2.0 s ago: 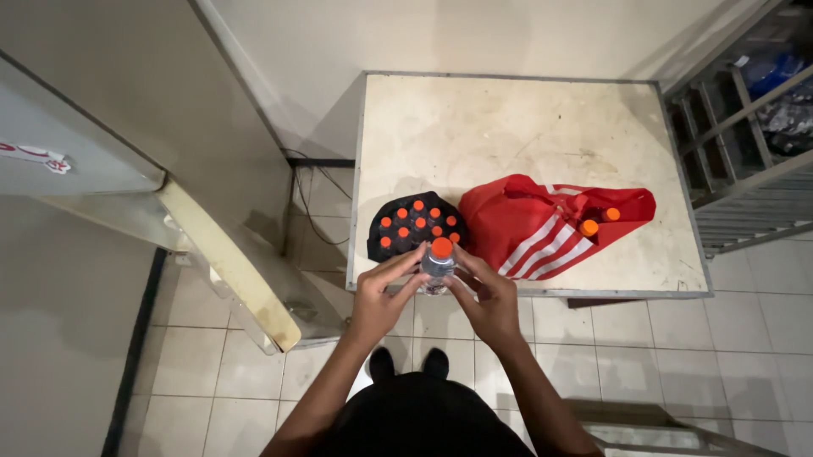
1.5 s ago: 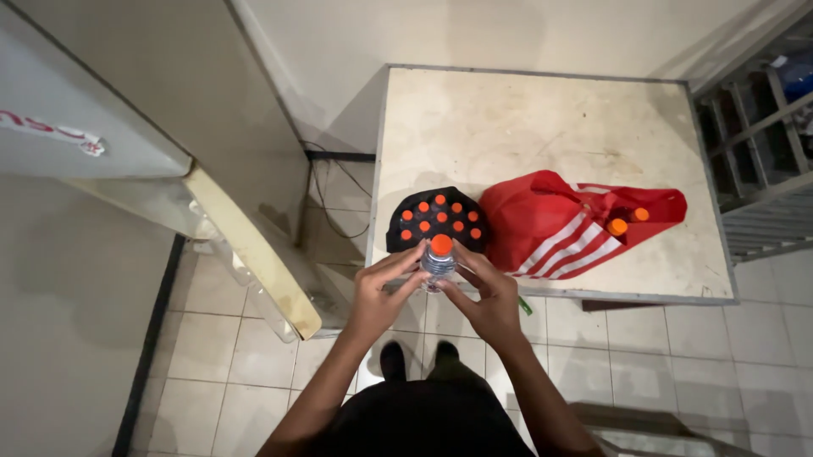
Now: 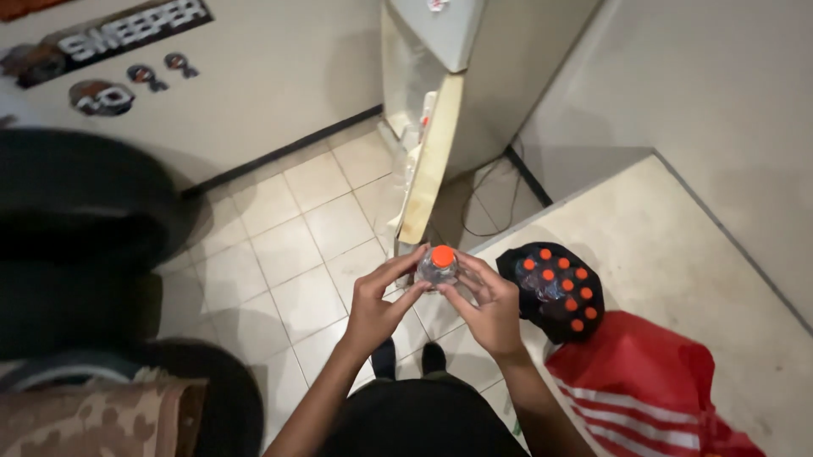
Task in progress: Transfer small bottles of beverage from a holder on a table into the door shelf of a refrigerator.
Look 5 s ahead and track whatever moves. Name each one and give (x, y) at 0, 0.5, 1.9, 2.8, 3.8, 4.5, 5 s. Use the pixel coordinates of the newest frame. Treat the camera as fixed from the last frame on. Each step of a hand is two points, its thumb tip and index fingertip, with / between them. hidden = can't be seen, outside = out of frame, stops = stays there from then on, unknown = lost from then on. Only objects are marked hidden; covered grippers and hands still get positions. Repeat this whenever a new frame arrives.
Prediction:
small clear bottle with orange cap: (438, 264) (405, 246) (286, 218) (208, 84) outside outside outside
left hand: (428, 286)/(424, 245) (400, 268)/(385, 232) (274, 238)/(260, 208) (195, 98)/(184, 68) outside outside outside
right hand: (444, 288)/(452, 253) (417, 268)/(416, 233) (304, 242)/(304, 207) (225, 109)/(228, 79) outside outside outside

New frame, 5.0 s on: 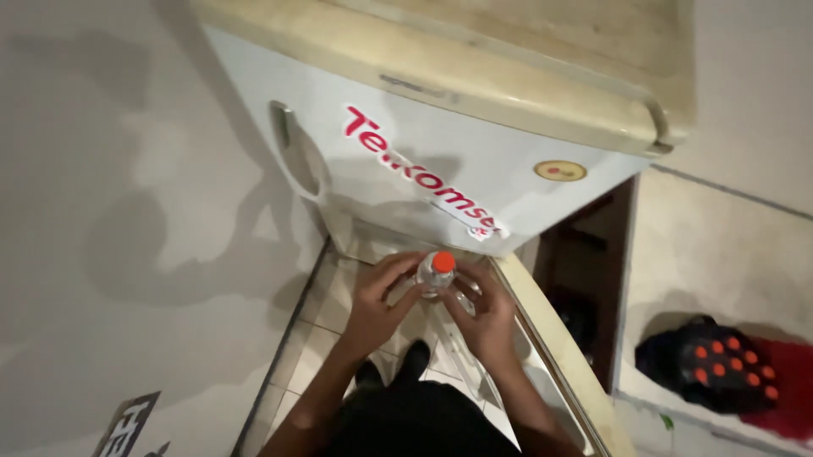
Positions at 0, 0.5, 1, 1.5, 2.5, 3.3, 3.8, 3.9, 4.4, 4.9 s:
small clear bottle with orange cap: (437, 270) (476, 289) (478, 308) (485, 346) (455, 370) (431, 369) (421, 343) (422, 340) (426, 331) (429, 329)
left hand: (422, 289)/(420, 254) (473, 288)/(480, 256) (482, 305)/(500, 275) (493, 353)/(520, 327) (436, 384)/(465, 366) (423, 366)/(445, 346) (415, 325)/(425, 310) (416, 320)/(425, 306) (418, 313)/(424, 300) (420, 311)/(425, 301)
right hand: (442, 293)/(454, 262) (488, 300)/(508, 273) (489, 318)/(519, 300) (494, 370)/(531, 358) (439, 400)/(473, 393) (427, 377)/(454, 369) (420, 335)/(441, 328) (421, 331)/(442, 323) (421, 321)/(443, 315) (425, 319)/(446, 317)

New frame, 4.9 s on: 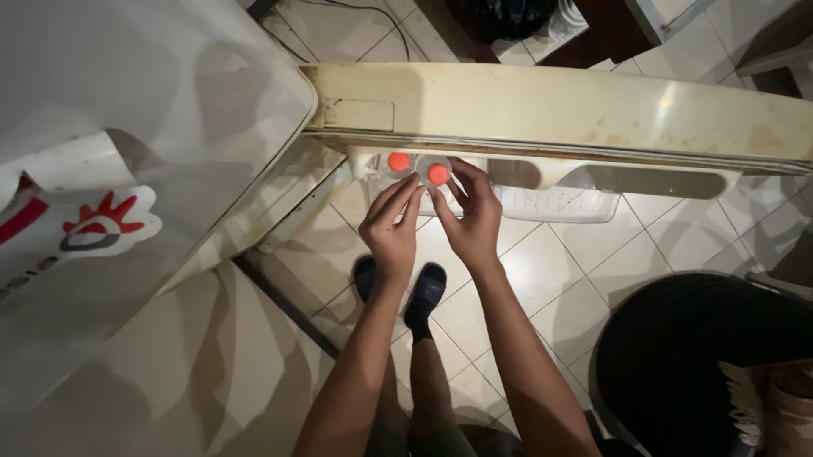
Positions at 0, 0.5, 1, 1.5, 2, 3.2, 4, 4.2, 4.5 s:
small clear bottle with orange cap: (434, 173) (434, 167) (431, 167) (450, 140) stops
left hand: (419, 191)/(412, 175) (420, 185)/(412, 172) (419, 185)/(413, 171) (430, 204)/(422, 184) (457, 241)/(448, 208) (533, 365)/(531, 309) (675, 419)/(701, 370) outside/(772, 419) outside
right hand: (432, 190)/(452, 162) (435, 184)/(451, 161) (432, 184)/(449, 159) (457, 194)/(473, 164) (514, 244)/(531, 207) (698, 426)/(728, 378) outside outside outside

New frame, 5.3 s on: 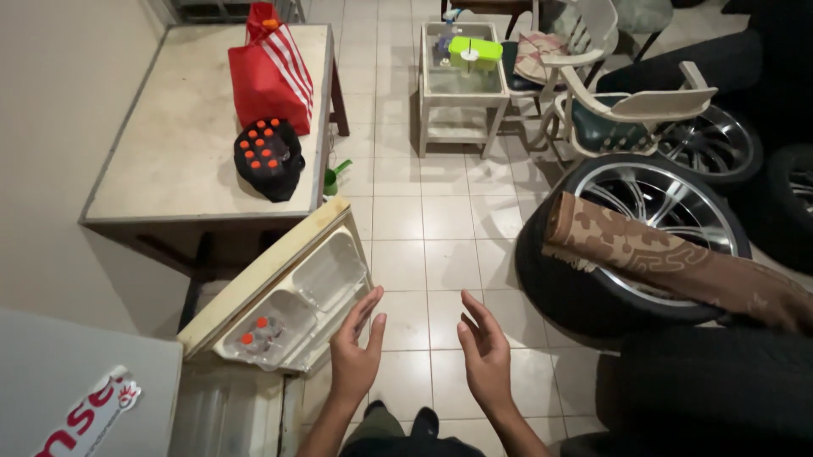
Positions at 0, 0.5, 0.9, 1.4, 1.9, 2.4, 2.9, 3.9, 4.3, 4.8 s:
left hand: (382, 316)/(377, 290) (383, 243)/(380, 223) (381, 171)/(381, 156) (394, 103)/(394, 91) (394, 62)/(392, 51) (373, 28)/(371, 18) (326, 35)/(318, 27) (250, 82)/(237, 81) (233, 71)/(220, 72) (213, 76)/(201, 76)
right hand: (460, 324)/(464, 296) (451, 247)/(456, 224) (442, 181)/(449, 162) (451, 112)/(454, 98) (440, 64)/(442, 50) (414, 27)/(414, 14) (365, 23)/(361, 13) (271, 51)/(259, 46) (247, 44)/(232, 40) (231, 61)/(219, 59)

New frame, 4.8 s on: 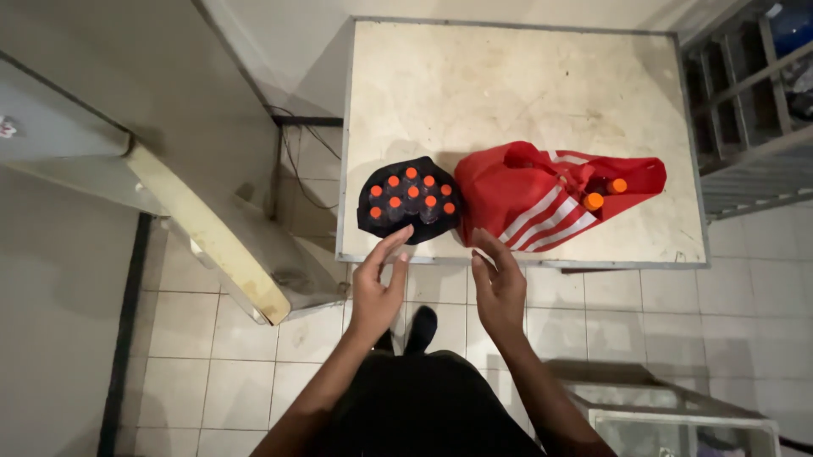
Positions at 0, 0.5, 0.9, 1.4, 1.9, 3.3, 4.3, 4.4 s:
small clear bottle with orange cap: (447, 211) (447, 211) (447, 211) (419, 200) (423, 204) (443, 206) (429, 256) (424, 256)
left hand: (405, 254)/(407, 230) (413, 227)/(414, 214) (412, 211)/(412, 197) (410, 206)/(412, 192) (412, 209)/(415, 194) (436, 225)/(432, 196) (415, 285)/(417, 243) (413, 284)/(415, 243)
right hand: (476, 259)/(482, 233) (442, 231)/(449, 217) (427, 215)/(436, 199) (421, 209)/(424, 191) (423, 210)/(427, 196) (447, 210)/(459, 190) (432, 281)/(439, 246) (430, 281)/(437, 245)

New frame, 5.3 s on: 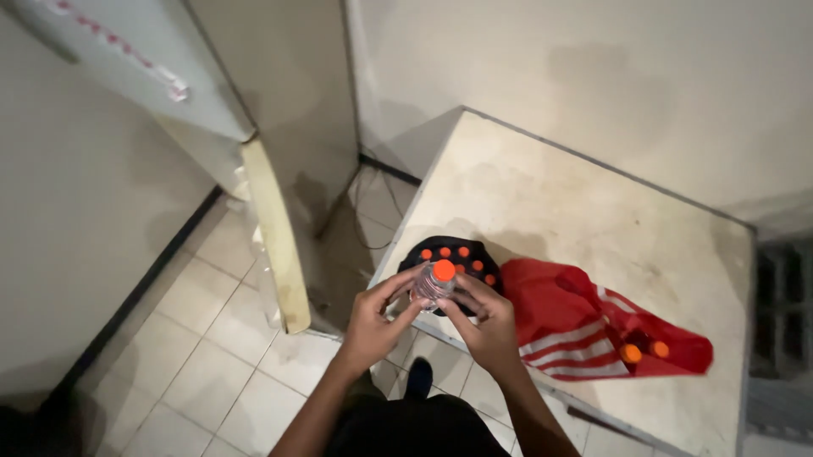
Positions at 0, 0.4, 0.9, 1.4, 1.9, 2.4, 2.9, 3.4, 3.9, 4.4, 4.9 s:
small clear bottle with orange cap: (436, 282) (357, 255) (215, 262) (114, 292) (50, 315) (30, 290) (4, 283) outside outside outside outside
left hand: (426, 302)/(424, 266) (349, 278)/(341, 247) (211, 287)/(191, 259) (110, 314)/(82, 296) (45, 333)/(14, 319) (25, 309)/outside (3, 299)/outside outside outside outside outside
right hand: (443, 304)/(450, 274) (373, 275)/(376, 244) (237, 277)/(227, 247) (146, 298)/(132, 276) (90, 315)/(70, 298) (69, 293)/(50, 277) (42, 287)/(21, 270) outside outside outside outside

